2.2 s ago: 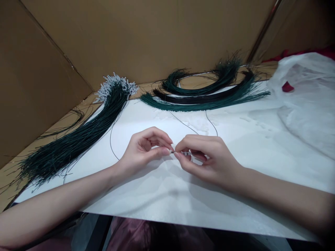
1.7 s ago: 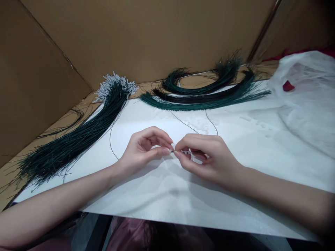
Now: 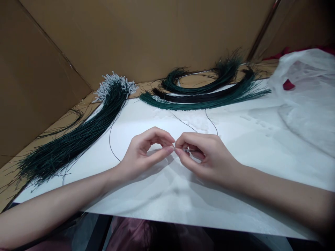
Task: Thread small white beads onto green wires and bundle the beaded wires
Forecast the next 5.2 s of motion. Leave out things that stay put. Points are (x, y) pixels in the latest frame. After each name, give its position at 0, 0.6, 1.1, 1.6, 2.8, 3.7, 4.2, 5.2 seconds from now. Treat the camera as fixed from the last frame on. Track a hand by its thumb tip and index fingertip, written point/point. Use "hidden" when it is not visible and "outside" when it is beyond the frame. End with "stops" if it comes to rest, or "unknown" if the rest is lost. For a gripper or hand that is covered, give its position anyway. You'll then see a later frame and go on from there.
left hand: (173, 151)/(174, 143) (171, 150)/(173, 142) (171, 153)/(173, 143) (162, 133)/(165, 129) (170, 156)/(168, 145) (171, 159)/(171, 144) stops

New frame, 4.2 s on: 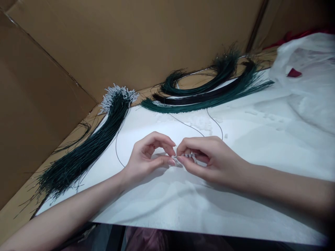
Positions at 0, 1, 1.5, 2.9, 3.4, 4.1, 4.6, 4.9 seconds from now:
left hand: (176, 163)/(173, 147) (177, 164)/(173, 147) (180, 165)/(175, 147) (180, 164)/(177, 145) (175, 154)/(176, 143) (175, 157)/(176, 145) stops
right hand: (183, 159)/(181, 164) (182, 159)/(181, 163) (182, 159)/(182, 163) (186, 157)/(188, 163) (185, 154)/(186, 161) (184, 159)/(183, 163) stops

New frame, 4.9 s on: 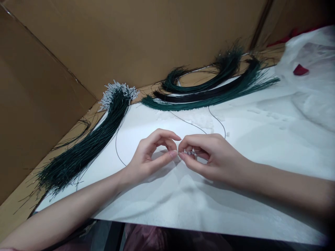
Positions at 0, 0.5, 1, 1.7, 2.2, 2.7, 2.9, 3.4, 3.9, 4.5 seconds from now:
green wire with white beads: (189, 153) (189, 152) (190, 154) (189, 152) (191, 148) (192, 148) (191, 149) (188, 150) (186, 151) (167, 86)
left hand: (176, 155)/(179, 140) (174, 153)/(179, 140) (178, 159)/(178, 139) (175, 156)/(178, 141) (173, 142)/(179, 138) (178, 141)/(176, 157) (178, 141)/(174, 157) (178, 142)/(174, 160) (178, 143)/(171, 161) (158, 104)/(168, 103)
right hand: (184, 156)/(184, 160) (185, 157)/(185, 160) (184, 156)/(184, 160) (183, 156)/(183, 159) (181, 151)/(180, 155) (181, 149)/(181, 154) (181, 149)/(181, 153) (183, 151)/(189, 156) (180, 154)/(182, 143) (178, 86)/(183, 106)

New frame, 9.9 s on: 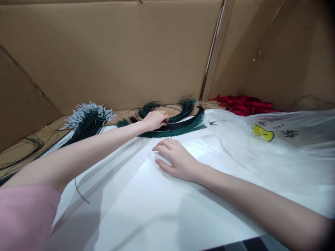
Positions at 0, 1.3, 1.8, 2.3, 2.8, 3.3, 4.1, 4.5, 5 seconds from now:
thin bare green wire: hidden hidden hidden (168, 123) (168, 126) (163, 125) (159, 124) (141, 122) (112, 120)
left hand: (165, 123)/(166, 123) (170, 119)/(172, 117) (172, 114)/(172, 115) (160, 118)/(160, 120) (165, 128)/(167, 131) (157, 124)/(156, 128) (154, 121)/(156, 128) (136, 118)/(133, 127) (106, 116)/(108, 122)
right hand: (157, 160)/(153, 154) (159, 160)/(154, 156) (160, 157)/(156, 154) (170, 134)/(167, 135) (168, 126)/(163, 132) (171, 128)/(168, 135) (169, 133)/(166, 139) (169, 135)/(166, 143) (168, 140)/(167, 148)

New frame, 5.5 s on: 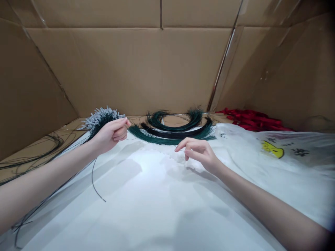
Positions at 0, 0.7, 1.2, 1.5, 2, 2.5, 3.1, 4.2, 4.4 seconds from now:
thin bare green wire: (131, 125) (159, 157) (141, 148) (150, 156) (153, 138) (161, 156) (155, 169) (156, 157) (156, 159)
left hand: (126, 119)/(130, 125) (159, 126)/(158, 131) (146, 140)/(142, 148) (146, 164)/(139, 174) (137, 165)/(136, 175) (144, 175)/(145, 186) (157, 151)/(154, 158) (155, 147)/(153, 156) (157, 151)/(156, 159)
right hand: (185, 151)/(187, 163) (187, 230)/(194, 239) (171, 152)/(171, 168) (163, 116)/(154, 120) (162, 126)/(155, 130) (163, 142)/(162, 152) (156, 178)/(163, 192) (156, 158)/(150, 165) (156, 157)/(150, 167)

